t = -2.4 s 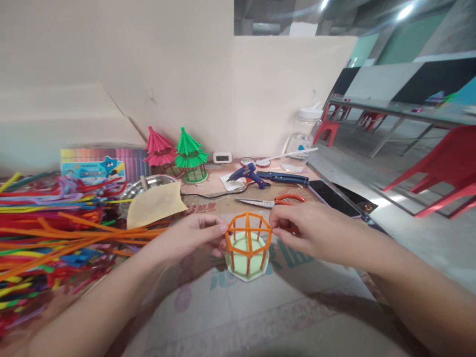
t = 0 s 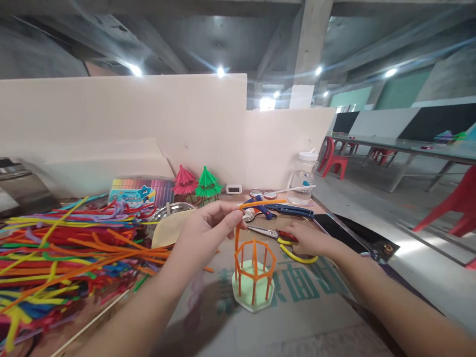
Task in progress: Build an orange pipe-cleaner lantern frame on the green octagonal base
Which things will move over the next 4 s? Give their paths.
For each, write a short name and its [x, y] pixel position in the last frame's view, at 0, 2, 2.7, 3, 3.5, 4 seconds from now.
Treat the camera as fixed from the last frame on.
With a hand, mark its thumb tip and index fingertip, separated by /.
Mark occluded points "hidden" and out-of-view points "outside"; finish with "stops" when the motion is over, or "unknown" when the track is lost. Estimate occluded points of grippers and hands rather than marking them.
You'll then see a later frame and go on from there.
orange pipe-cleaner lantern frame on green base: [254, 276] [254, 276] [252, 267] [247, 273] [245, 258] [246, 261]
short orange pipe-cleaner piece: [262, 203] hidden [234, 247] [229, 243] [224, 240] [225, 241]
blue hot glue gun: [259, 205] [259, 205] [256, 204] [265, 201] [270, 221] [260, 230]
scissors with red and yellow handles: [280, 238] [279, 237] [268, 237] stops
left hand: [244, 212]/[242, 218] [220, 232]/[229, 234] [232, 259]/[237, 265] [228, 256]/[234, 259] [224, 252]/[228, 254] [225, 254]/[229, 255]
right hand: [290, 246]/[277, 234] [283, 244]/[277, 236] [257, 214]/[259, 206] [263, 210]/[265, 213] [276, 239]/[281, 244] [266, 252]/[284, 251]

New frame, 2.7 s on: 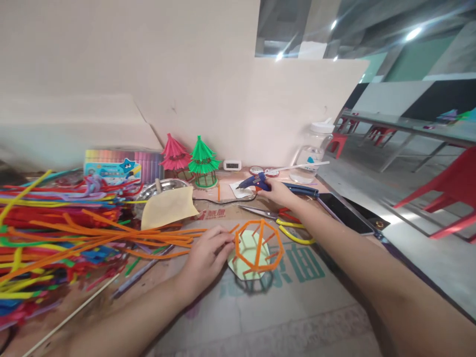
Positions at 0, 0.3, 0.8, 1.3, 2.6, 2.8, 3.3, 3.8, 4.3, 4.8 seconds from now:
orange pipe-cleaner lantern frame on green base: [255, 250] [250, 256] [247, 241] [249, 244] [249, 245] [249, 246] [249, 247] [245, 242] [248, 244] [251, 243]
short orange pipe-cleaner piece: [234, 229] [229, 225] [223, 222] [223, 223] [224, 223] [224, 224] [225, 224] [222, 221] [224, 222] hidden
blue hot glue gun: [257, 181] [269, 179] [287, 204] [281, 218] [287, 220] [288, 221] [290, 222] [290, 216] [293, 218] [283, 189]
left hand: [232, 242]/[238, 247] [228, 239]/[235, 242] [223, 235]/[227, 236] [224, 237]/[229, 238] [225, 239]/[229, 240] [225, 238]/[230, 239] [225, 239]/[229, 239] [223, 236]/[227, 239] [224, 238]/[229, 239] [231, 243]/[231, 249]
right hand: [257, 192]/[258, 184] [264, 188]/[266, 192] [288, 223]/[290, 228] [281, 241]/[298, 237] [279, 240]/[298, 238] [276, 242]/[298, 239] [278, 244]/[295, 234] [282, 237]/[293, 234] [285, 236]/[291, 231] [279, 195]/[275, 206]

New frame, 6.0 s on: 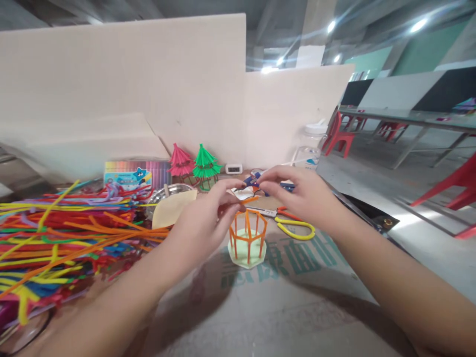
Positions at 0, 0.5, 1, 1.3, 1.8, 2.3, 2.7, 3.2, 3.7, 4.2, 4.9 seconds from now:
short orange pipe-cleaner piece: [249, 200] [242, 207] [244, 213] [244, 218] [247, 226] [246, 229] [247, 228] [246, 226] [247, 225] [252, 222] [252, 223]
left hand: [238, 206]/[244, 187] [225, 212]/[232, 213] [223, 224]/[229, 217] [236, 234]/[238, 234] [239, 234]/[238, 236] [240, 235]/[238, 238] [240, 235]/[241, 237] [238, 232]/[243, 238] [243, 227]/[242, 240] [240, 227]/[238, 239] [236, 228]/[236, 241]
right hand: [261, 186]/[257, 188] [255, 203]/[249, 205] [254, 211]/[253, 215] [252, 216]/[250, 220] [256, 226]/[251, 228] [253, 230]/[249, 235] [254, 227]/[249, 232] [256, 223]/[248, 231] [256, 221]/[248, 229] [265, 211]/[259, 215] [268, 215]/[267, 219]

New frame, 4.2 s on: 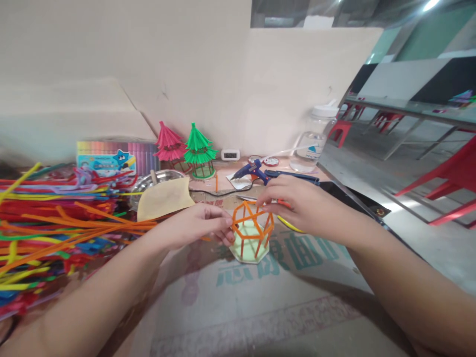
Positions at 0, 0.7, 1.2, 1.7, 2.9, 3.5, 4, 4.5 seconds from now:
orange pipe-cleaner lantern frame on green base: [251, 233] [250, 233] [247, 230] [247, 230] [246, 230] [243, 231] [246, 228] [251, 223]
left hand: [238, 223]/[236, 235] [233, 224]/[233, 237] [207, 191]/[199, 208] [211, 200]/[213, 208] [244, 233]/[243, 232] [200, 192]/[187, 227] [206, 196]/[210, 191] [226, 206]/[214, 220]
right hand: [267, 204]/[260, 209] [269, 209]/[268, 212] [273, 204]/[269, 205] [268, 222]/[261, 217] [261, 232]/[259, 239] [259, 232]/[257, 240] [263, 230]/[260, 235] [269, 228]/[263, 228]

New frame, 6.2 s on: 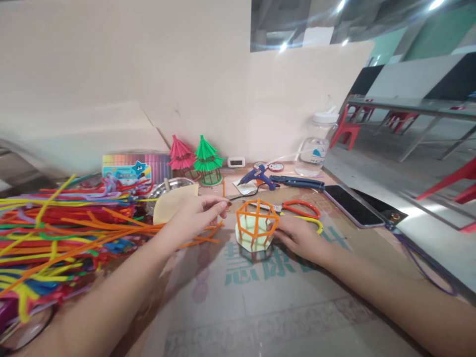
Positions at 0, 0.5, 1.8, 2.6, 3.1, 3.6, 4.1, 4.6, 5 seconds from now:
left hand: [229, 204]/[229, 213] [238, 216]/[237, 227] [222, 203]/[210, 218] [229, 207]/[225, 218] [236, 241]/[233, 240] [249, 235]/[246, 232] [244, 238]/[244, 240] [223, 213]/[222, 220] [154, 167]/[149, 195]

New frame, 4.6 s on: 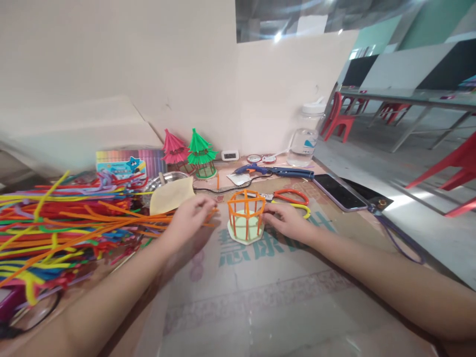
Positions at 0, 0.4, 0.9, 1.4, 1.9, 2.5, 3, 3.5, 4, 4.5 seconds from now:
left hand: [215, 202]/[215, 209] [145, 158]/[142, 185] [211, 187]/[208, 198] [229, 197]/[224, 214] [234, 202]/[229, 214] [234, 202]/[229, 213] [228, 206]/[226, 216] [229, 206]/[226, 217] [224, 199]/[225, 211] [229, 212]/[229, 215]
right hand: [262, 215]/[259, 220] [263, 215]/[260, 220] [264, 185]/[262, 190] [255, 200]/[253, 202] [254, 201]/[253, 203] [257, 193]/[255, 197] [258, 198]/[258, 201] [261, 200]/[259, 203] [262, 193]/[263, 196] [264, 177]/[262, 168]

